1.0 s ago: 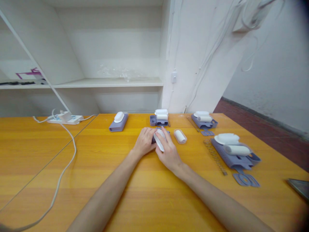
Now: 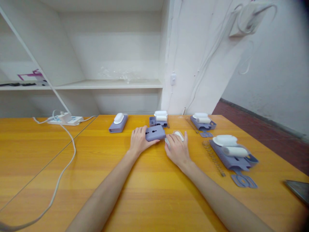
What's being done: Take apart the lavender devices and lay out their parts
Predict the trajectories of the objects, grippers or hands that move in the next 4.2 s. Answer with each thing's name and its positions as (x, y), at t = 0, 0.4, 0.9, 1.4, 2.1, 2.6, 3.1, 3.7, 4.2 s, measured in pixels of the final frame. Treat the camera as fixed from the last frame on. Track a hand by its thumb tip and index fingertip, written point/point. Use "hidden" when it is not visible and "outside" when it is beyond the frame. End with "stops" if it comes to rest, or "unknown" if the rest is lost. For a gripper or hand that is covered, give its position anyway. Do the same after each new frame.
lavender slotted device housing: (154, 133) (154, 133) (157, 134) (159, 141) (149, 135) (150, 135) (151, 134) (150, 134) (152, 136)
lavender oval end cap: hidden hidden hidden (155, 157) (151, 151) (154, 150) (155, 149) (156, 149) (159, 150)
left hand: (158, 141)/(148, 128) (158, 141)/(148, 127) (160, 143)/(152, 128) (159, 137)/(156, 130) (144, 127)/(141, 124) (144, 127)/(140, 123) (150, 125)/(140, 118) (149, 123)/(143, 121) (148, 124)/(144, 124)
right hand: (168, 143)/(166, 136) (170, 142)/(169, 137) (165, 139)/(169, 129) (165, 135)/(173, 125) (152, 145)/(155, 137) (152, 149)/(153, 146) (154, 147)/(154, 147) (154, 146)/(155, 148) (157, 145)/(159, 150)

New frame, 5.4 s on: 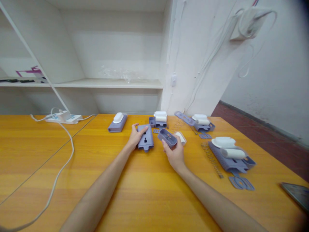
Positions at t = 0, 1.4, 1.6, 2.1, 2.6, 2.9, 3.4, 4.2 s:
lavender slotted device housing: (145, 137) (148, 144) stops
lavender oval end cap: (168, 137) (161, 141) (164, 140) (162, 156) (163, 139) (163, 147) stops
long metal spring: (174, 126) (153, 120) (153, 120) (135, 119) (149, 119) (158, 123) (159, 131) (157, 126)
flat lavender cutout plate: (184, 118) (148, 110) (147, 110) (124, 111) (145, 104) (166, 114) (170, 135) (171, 131)
left hand: (147, 127)/(140, 124) (160, 130)/(161, 130) (162, 127)/(161, 128) (145, 114)/(145, 119) (152, 120)/(152, 122) (157, 128)/(157, 126) (153, 125)/(152, 127) (151, 120)/(148, 122)
right hand: (164, 141)/(168, 137) (159, 141)/(162, 141) (160, 141)/(168, 144) (159, 154)/(167, 154) (161, 144)/(166, 138) (162, 142)/(170, 131) (168, 136)/(169, 126) (174, 129)/(172, 125)

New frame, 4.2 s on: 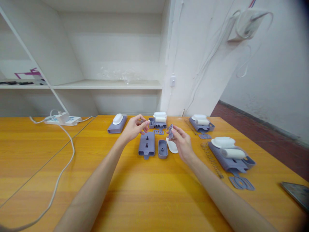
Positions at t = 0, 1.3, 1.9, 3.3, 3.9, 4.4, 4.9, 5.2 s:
lavender slotted device housing: (147, 144) (147, 144) (147, 144) (148, 145) (147, 143) (111, 148) (100, 156) (98, 162)
long metal spring: (156, 128) (145, 130) (134, 127) (135, 142) stops
left hand: (150, 122)/(147, 123) (143, 116)/(142, 129) (132, 115)/(128, 121) (150, 161)/(154, 134) (148, 155)/(152, 133) (111, 158)/(118, 136) (93, 174)/(108, 142) (89, 179)/(105, 145)
right hand: (173, 130)/(171, 126) (184, 127)/(180, 122) (182, 127)/(179, 124) (178, 129)/(175, 126) (176, 131)/(174, 128) (175, 132)/(173, 129) stops

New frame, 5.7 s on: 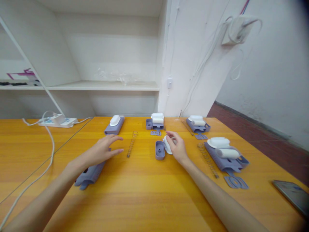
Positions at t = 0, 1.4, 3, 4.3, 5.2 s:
lavender slotted device housing: (91, 172) (91, 172) (91, 172) (103, 157) (103, 158)
white oval lid: (168, 145) (164, 142) (97, 153) (105, 143) (104, 143)
white cylindrical roll: (176, 139) (176, 139) (176, 139) (170, 137) (138, 166)
lavender oval end cap: (160, 150) (150, 145) stops
left hand: (121, 150)/(122, 140) (154, 151)/(157, 138) (88, 176)/(89, 144) (101, 148)/(105, 139) (131, 169)/(138, 160)
right hand: (167, 137)/(166, 133) (165, 146)/(159, 137) (160, 150)/(156, 142) (170, 141)/(170, 131) (142, 178)/(139, 156)

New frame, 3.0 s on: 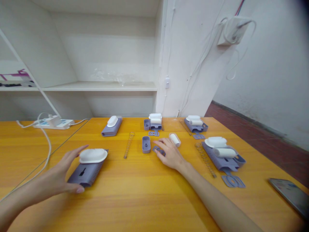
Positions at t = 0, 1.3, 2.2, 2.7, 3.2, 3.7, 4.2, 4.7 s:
lavender slotted device housing: (88, 170) (99, 159) stops
white oval lid: (93, 155) (101, 145) stops
white cylindrical roll: (175, 140) (167, 137) (135, 168) (94, 157) stops
lavender oval end cap: (146, 144) (146, 144) (146, 144) (146, 144) (144, 154) (133, 171) hidden hidden
left hand: (84, 179)/(85, 146) (98, 150)/(102, 141) (127, 171)/(135, 161) (87, 163)/(90, 151) (86, 162)/(89, 151) (127, 196)/(132, 183) unknown
right hand: (157, 150)/(154, 143) (168, 141)/(168, 131) (139, 180)/(136, 157) (149, 156)/(147, 148) (144, 163)/(143, 162) (140, 176)/(134, 169) (147, 162)/(143, 158) (153, 152)/(151, 149)

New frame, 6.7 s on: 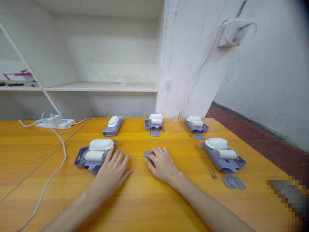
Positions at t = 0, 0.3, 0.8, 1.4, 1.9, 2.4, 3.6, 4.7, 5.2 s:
long metal spring: (115, 150) (114, 157) stops
flat lavender cutout plate: (148, 155) (138, 179) (105, 191) (89, 183) stops
lavender device with white oval top: (113, 126) (113, 126) (113, 126) (113, 126) (113, 126) (117, 124) (128, 114) (156, 145) (155, 145)
left hand: (134, 170)/(132, 159) (135, 181)/(140, 181) (88, 212)/(103, 199) (88, 185)/(94, 171) (118, 127)/(113, 120) (122, 127)/(116, 121) (129, 120)/(119, 109) (153, 139)/(149, 134) (143, 132)/(146, 138)
right hand: (148, 161)/(148, 159) (145, 165)/(145, 169) (147, 161)/(146, 164) (146, 161)/(146, 163) (147, 161)/(146, 163) (147, 161)/(146, 163) (150, 156)/(148, 157) (168, 138)/(164, 136) (167, 138)/(165, 136)

